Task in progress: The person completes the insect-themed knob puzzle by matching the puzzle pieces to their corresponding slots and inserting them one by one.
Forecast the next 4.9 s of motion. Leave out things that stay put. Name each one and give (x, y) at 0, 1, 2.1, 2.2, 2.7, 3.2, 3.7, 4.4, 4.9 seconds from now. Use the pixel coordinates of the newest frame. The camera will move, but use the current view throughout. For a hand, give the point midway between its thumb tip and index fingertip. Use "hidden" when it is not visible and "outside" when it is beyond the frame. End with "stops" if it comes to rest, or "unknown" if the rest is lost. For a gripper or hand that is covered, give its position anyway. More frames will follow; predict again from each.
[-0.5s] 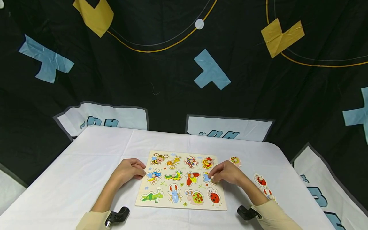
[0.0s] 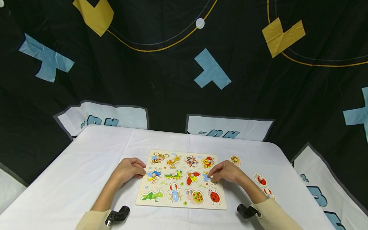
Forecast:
right hand: (206, 177) (205, 177) (216, 173) (217, 173) (226, 175) (233, 181) (243, 192) (252, 203) (254, 205)

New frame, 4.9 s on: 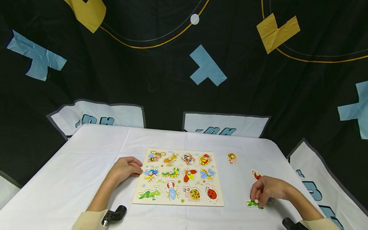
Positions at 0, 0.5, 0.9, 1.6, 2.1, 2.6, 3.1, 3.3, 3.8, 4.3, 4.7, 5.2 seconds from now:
green mantis puzzle piece: (255, 204) (255, 204) (254, 203) (242, 192) (233, 185) (225, 182) (215, 179) (210, 179) (196, 179) (180, 182) (167, 186) (155, 190)
right hand: (250, 201) (250, 201) (249, 201) (237, 190) (228, 183) (221, 180) (211, 178) (206, 178) (193, 178) (176, 181) (164, 184) (153, 188)

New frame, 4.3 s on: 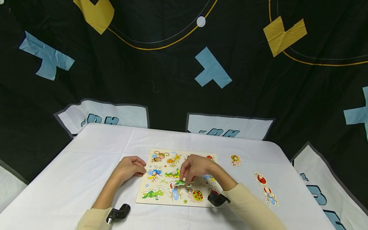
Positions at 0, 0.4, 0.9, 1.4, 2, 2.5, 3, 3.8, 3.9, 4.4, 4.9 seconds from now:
green mantis puzzle piece: (183, 183) (170, 185) (158, 190) (152, 194) stops
right hand: (179, 181) (167, 184) (157, 187) (150, 190) (149, 192) (149, 193) (149, 193) (148, 193) (148, 193) (150, 190) (159, 184)

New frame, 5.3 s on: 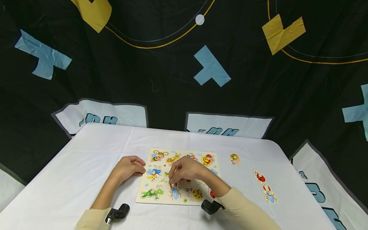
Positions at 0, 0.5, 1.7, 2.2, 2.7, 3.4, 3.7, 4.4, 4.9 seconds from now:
right hand: (167, 180) (178, 177) (212, 168) (228, 169) (242, 172) (259, 182) (262, 187) (263, 192) (263, 192)

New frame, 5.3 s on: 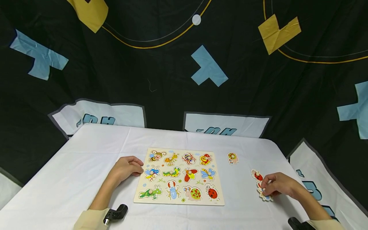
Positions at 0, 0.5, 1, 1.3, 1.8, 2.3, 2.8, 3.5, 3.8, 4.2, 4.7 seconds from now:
blue and red stag beetle puzzle piece: (264, 192) (253, 187) (239, 181) (230, 179) (215, 178) (202, 181) (186, 185) (174, 189) stops
right hand: (257, 189) (247, 184) (233, 179) (224, 178) (210, 177) (196, 179) (181, 182) (170, 189) stops

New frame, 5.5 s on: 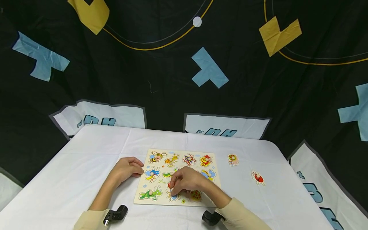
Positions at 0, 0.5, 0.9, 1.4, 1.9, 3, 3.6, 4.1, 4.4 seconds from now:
right hand: (168, 190) (177, 181) (186, 175) (198, 168) (211, 161) (227, 153) (228, 157) stops

